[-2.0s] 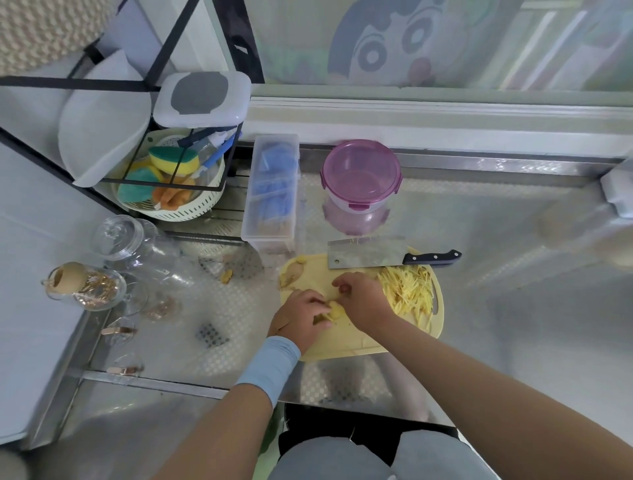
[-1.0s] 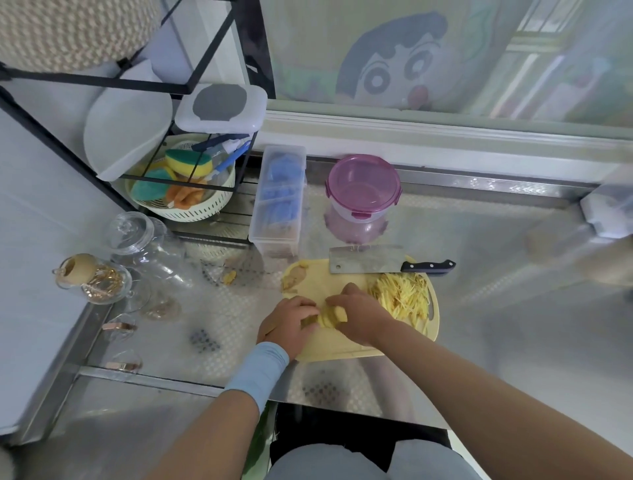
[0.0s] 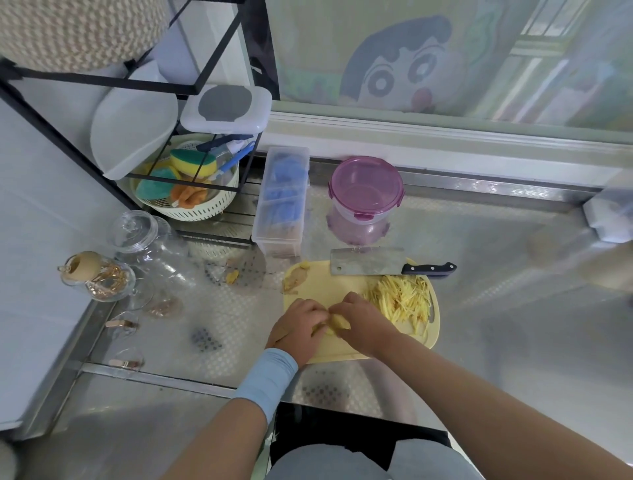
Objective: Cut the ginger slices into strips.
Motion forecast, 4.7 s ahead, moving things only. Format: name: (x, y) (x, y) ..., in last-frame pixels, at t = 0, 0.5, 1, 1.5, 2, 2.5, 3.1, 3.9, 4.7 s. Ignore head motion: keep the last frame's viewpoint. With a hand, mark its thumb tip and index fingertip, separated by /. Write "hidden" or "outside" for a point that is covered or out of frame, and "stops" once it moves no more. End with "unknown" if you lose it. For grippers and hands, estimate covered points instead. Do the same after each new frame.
black-handled cleaver: (387, 263) (385, 263) (387, 259) (397, 243) (380, 253) (354, 286) (352, 296) (339, 307) (339, 317)
left hand: (325, 322)/(328, 317) (343, 294)/(346, 286) (356, 254)/(354, 260) (368, 300)/(377, 290) (342, 282)/(349, 282) (341, 328)/(343, 315) (340, 325)/(340, 316) (308, 349)/(336, 331) (330, 351)/(340, 331)
right hand: (335, 328)/(327, 304) (421, 274)/(400, 258) (421, 267)/(399, 246) (395, 285)/(397, 275) (404, 287)/(393, 283) (377, 315)/(372, 318) (376, 329)/(370, 329) (364, 337)/(359, 320) (368, 360)/(360, 334)

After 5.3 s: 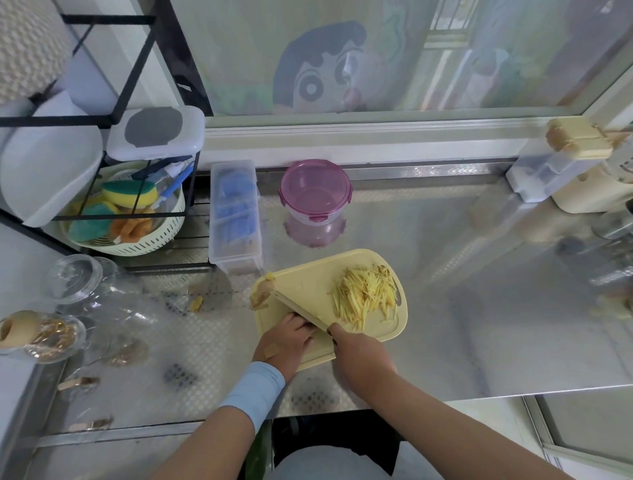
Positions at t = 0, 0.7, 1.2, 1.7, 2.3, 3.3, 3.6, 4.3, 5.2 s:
left hand: (314, 363)/(320, 340) (312, 359)/(319, 338) (308, 352)/(317, 333) (309, 351)/(317, 333) (308, 346)/(316, 331) (310, 347)/(317, 331) (310, 342)/(314, 329) (310, 335)/(314, 328) (307, 334)/(312, 329)

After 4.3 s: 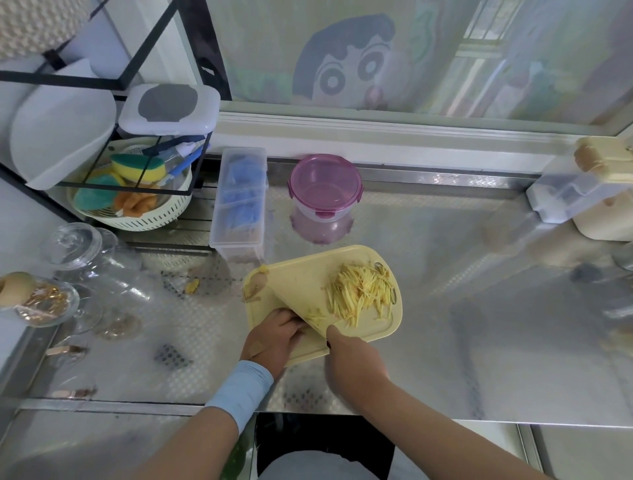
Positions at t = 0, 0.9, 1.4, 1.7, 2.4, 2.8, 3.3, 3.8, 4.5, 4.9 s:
black-handled cleaver: (303, 319) (298, 315) (297, 313) (307, 325) (301, 318) (299, 317) (298, 316) (292, 308) (297, 315) (294, 308)
right hand: (341, 353)/(334, 348) (337, 350)/(328, 342) (336, 348)/(327, 340) (341, 355)/(341, 355) (340, 354)/(333, 348) (339, 352)/(329, 343) (337, 350)/(327, 342) stops

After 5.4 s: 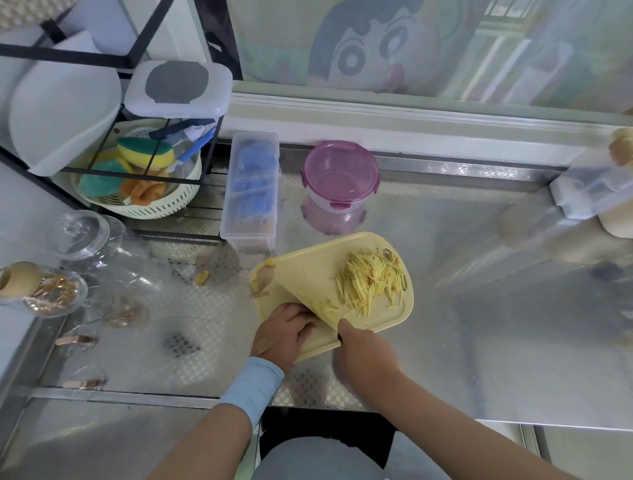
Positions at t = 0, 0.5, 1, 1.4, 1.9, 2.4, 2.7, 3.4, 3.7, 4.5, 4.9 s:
right hand: (353, 348)/(344, 341) (351, 347)/(346, 341) (349, 342)/(338, 334) (348, 342)/(337, 332) (344, 340)/(334, 332) (342, 342)/(333, 333) (350, 349)/(342, 341) stops

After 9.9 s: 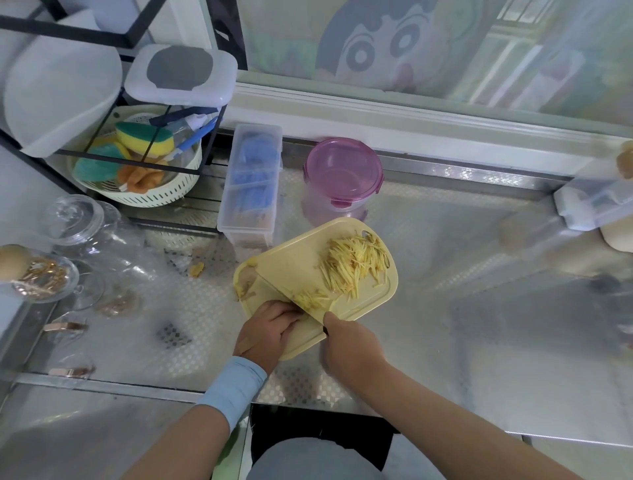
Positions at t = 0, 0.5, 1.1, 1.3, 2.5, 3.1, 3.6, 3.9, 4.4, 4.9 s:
black-handled cleaver: (298, 306) (304, 314) (296, 301) (295, 299) stops
stack of ginger slices: (298, 318) (296, 319) (283, 321) (283, 324) (294, 320) (295, 315) (290, 322) (295, 318) (293, 321) (299, 314)
left hand: (294, 318)/(301, 316) (296, 319)/(301, 319) (266, 313)/(275, 304) (296, 334)/(287, 312) (283, 332)/(299, 308) (298, 317)/(298, 317) (285, 308)/(286, 311) (292, 321)/(295, 315) (288, 321)/(291, 319) (292, 332)/(301, 318)
right hand: (335, 337)/(328, 333) (338, 345)/(337, 343) (338, 336)/(329, 333) (340, 327)/(332, 330) (334, 324)/(327, 326) (322, 314)/(328, 320) (326, 309)/(332, 317) stops

